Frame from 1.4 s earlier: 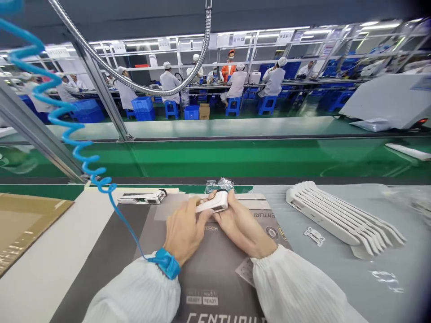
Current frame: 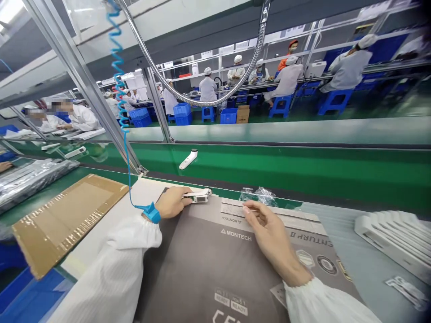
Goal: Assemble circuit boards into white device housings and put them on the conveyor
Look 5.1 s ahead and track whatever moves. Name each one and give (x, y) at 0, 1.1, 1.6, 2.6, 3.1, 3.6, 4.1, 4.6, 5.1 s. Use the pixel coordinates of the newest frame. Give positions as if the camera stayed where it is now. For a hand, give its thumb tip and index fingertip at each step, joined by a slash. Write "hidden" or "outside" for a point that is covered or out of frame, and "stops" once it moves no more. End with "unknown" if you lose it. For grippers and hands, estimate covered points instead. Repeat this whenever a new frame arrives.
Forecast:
white housing with circuit board: (197, 196) (224, 197) (223, 197) (234, 198) (242, 204) (247, 202) (262, 217) (237, 209) (205, 158)
white plastic housing cover: hidden hidden (380, 257) (241, 206) (242, 202) (249, 201) (262, 214) (239, 207) (205, 158)
left hand: (194, 202)/(197, 199) (226, 201)/(227, 205) (227, 200)/(229, 204) (236, 202)/(240, 197) (244, 213)/(243, 203) (246, 209)/(244, 202) (263, 233)/(249, 221) (253, 219)/(249, 204) (195, 168)/(197, 163)
right hand: (244, 207)/(243, 206) (280, 198)/(282, 200) (406, 266)/(416, 287) (256, 203)/(253, 203) (255, 205)/(245, 199) (258, 203)/(246, 198) (283, 200)/(270, 208) (258, 202)/(247, 204) (259, 201)/(254, 201)

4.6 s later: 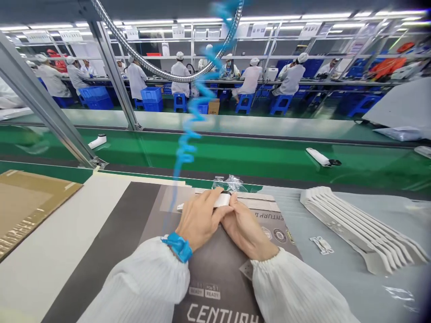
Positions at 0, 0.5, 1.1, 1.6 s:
white housing with circuit board: (214, 202) (177, 146) stops
white plastic housing cover: (217, 200) (177, 145) stops
left hand: (226, 206)/(222, 192) (167, 159)/(169, 152) (192, 191)/(190, 187) (193, 191)/(190, 188)
right hand: (230, 190)/(220, 193) (230, 188)/(225, 189) (269, 209)/(263, 207) (339, 231)/(354, 209)

